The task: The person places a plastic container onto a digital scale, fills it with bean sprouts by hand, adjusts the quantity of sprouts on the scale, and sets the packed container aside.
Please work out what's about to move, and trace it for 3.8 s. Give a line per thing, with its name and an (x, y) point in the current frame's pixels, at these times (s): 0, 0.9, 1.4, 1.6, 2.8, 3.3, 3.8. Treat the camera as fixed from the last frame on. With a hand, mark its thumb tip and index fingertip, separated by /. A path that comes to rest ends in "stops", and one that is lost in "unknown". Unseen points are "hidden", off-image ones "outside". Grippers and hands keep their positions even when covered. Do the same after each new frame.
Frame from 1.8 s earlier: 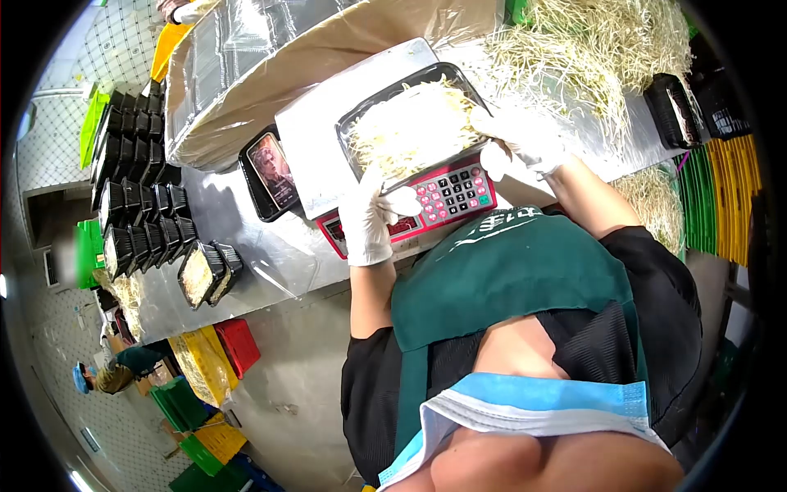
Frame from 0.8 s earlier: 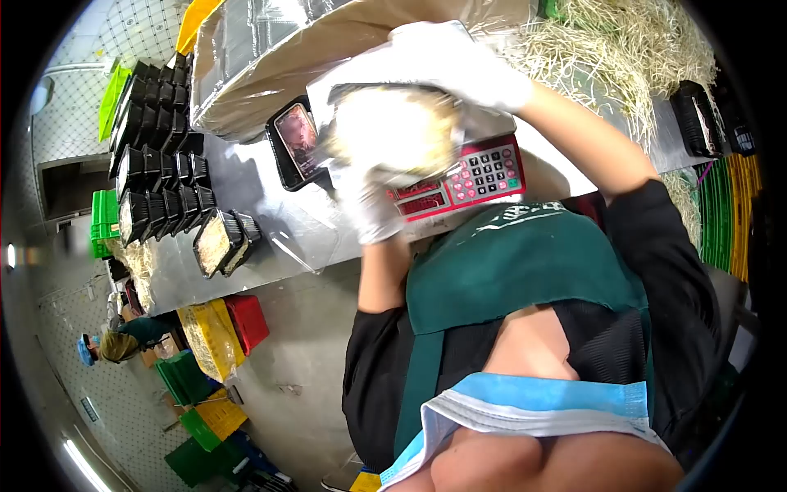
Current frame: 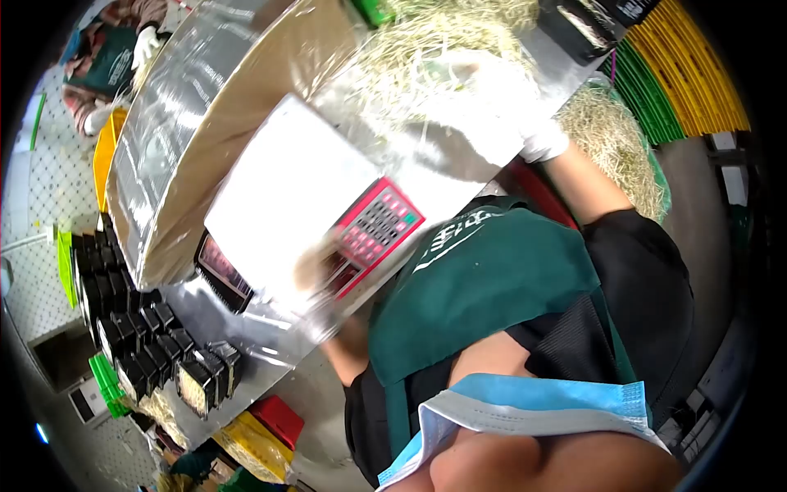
black plastic tray with a few sprouts: (584, 22) (584, 22) (581, 19) (592, 0) (293, 181) stops
pile of greenish bean sprout scraps: (400, 80) (500, 21) (451, 54) (458, 42) (426, 52) (453, 54) (456, 58)
left hand: (316, 256)/(308, 240) (577, 118)/(572, 97) (430, 103)/(385, 97) (434, 102)/(401, 85) (392, 61)/(371, 53) (412, 41)/(390, 32) (421, 58)/(404, 35)
right hand: (488, 87)/(464, 61) (530, 45)/(507, 43) (572, 32)/(579, 42) (581, 20)/(584, 21) (437, 56)/(418, 39) (464, 19)/(468, 1) (425, 14)/(410, 26)

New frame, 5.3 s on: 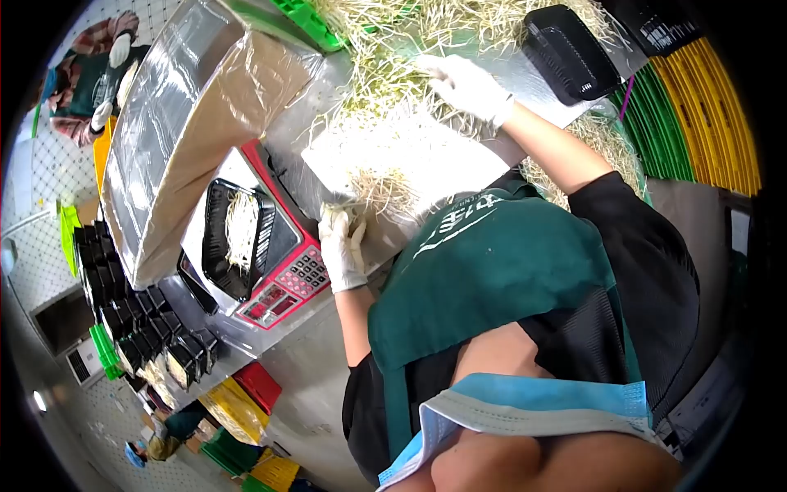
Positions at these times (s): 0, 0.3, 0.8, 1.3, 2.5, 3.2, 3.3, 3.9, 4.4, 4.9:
small handful of bean sprouts: (378, 193) (393, 189) (361, 204) (374, 203) (375, 193) (372, 201) (398, 204) (391, 173) (596, 37) (577, 52)
pile of greenish bean sprout scraps: (393, 92) (410, 97) (392, 111) (394, 113) (387, 109) (391, 106) (393, 105) (398, 96) (398, 96) (404, 107)
left hand: (341, 213)/(337, 205) (362, 151)/(338, 138) (336, 212)/(330, 195) (342, 182)/(327, 168) (381, 200)/(367, 177) (359, 196)/(347, 181) (395, 209)/(381, 186) (413, 220)/(351, 197) (329, 127)/(287, 133) (428, 199)/(373, 160)
right hand: (427, 89)/(423, 60) (372, 165)/(364, 139) (419, 103)/(410, 102) (399, 114)/(388, 92) (371, 138)/(350, 124) (431, 113)/(403, 88) (424, 131)/(393, 100) (387, 163)/(377, 146) (583, 30)/(580, 0) (418, 110)/(406, 64)

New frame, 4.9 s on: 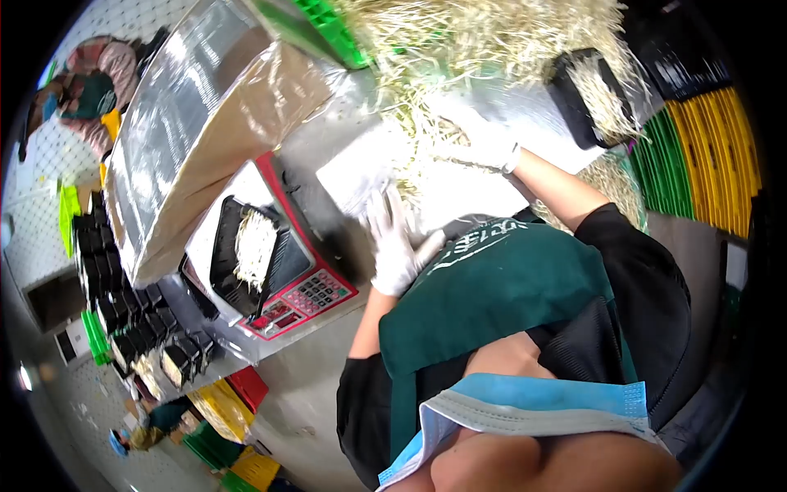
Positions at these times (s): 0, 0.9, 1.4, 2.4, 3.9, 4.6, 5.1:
pile of greenish bean sprout scraps: (424, 135) (445, 154) (445, 164) hidden hidden hidden hidden
left hand: (442, 236)/(393, 192) (417, 143)/(386, 122) (459, 242)/(416, 193) (518, 169)/(516, 148) (386, 196)/(350, 180) stops
right hand: (440, 145)/(434, 96) (422, 118)/(408, 93) (420, 121)/(407, 90) (641, 228)/(642, 215) outside outside outside

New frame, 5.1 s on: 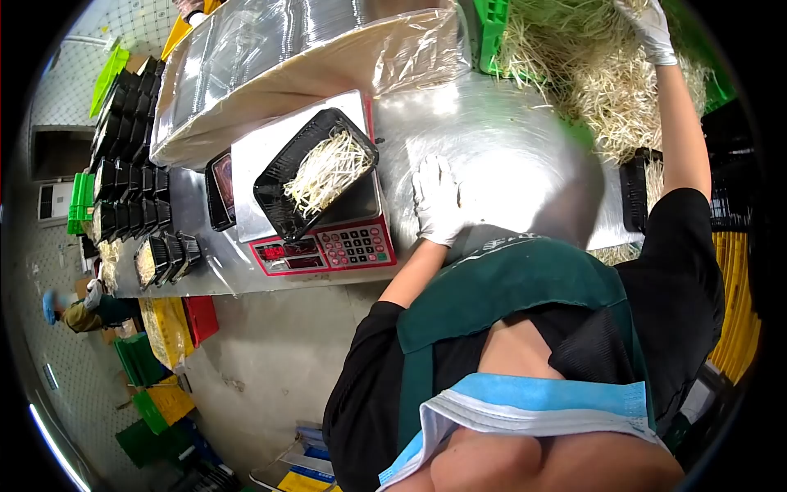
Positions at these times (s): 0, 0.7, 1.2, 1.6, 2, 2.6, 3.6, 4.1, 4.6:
large bunch of pale bean sprouts: (609, 31) (504, 177) (509, 159) (499, 165) (498, 167) (503, 163) (514, 164) (522, 165) (520, 170)
left hand: (465, 189)/(441, 159) (458, 140)/(467, 134) (483, 160)/(473, 134) (427, 183)/(418, 159) (440, 170)/(433, 155) (429, 186)/(425, 161) (435, 203)/(393, 182) (469, 172)/(451, 146) (426, 180)/(409, 158)
right hand: (612, 9)/outside (488, 156)/(499, 99) (548, 167)/(548, 126) (542, 179)/(554, 142) (543, 168)/(547, 137) (554, 167)/(558, 144) (438, 154)/(441, 150) (657, 237)/(654, 209) (567, 210)/(564, 202)

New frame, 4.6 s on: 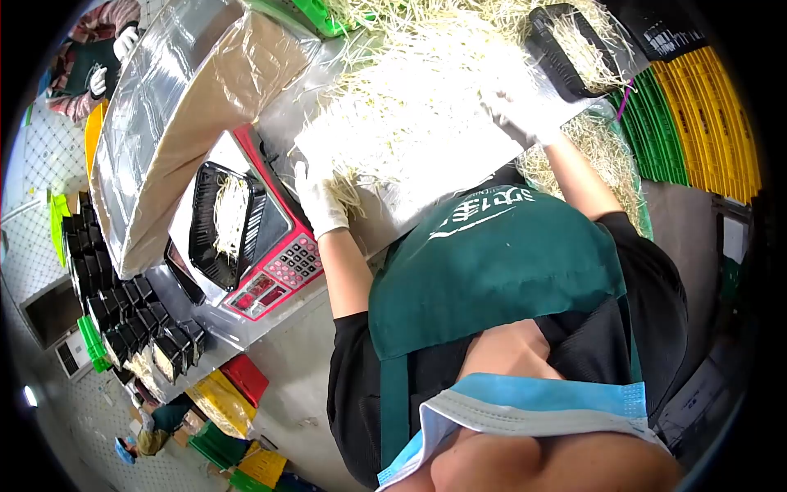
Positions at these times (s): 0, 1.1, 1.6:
large bunch of pale bean sprouts: (412, 105) (398, 103) (390, 103)
left hand: (326, 168)/(306, 156) (336, 175)/(297, 173) (321, 178)/(301, 167)
right hand: (485, 114)/(480, 109) (412, 57)/(403, 32) (419, 49)/(397, 46)

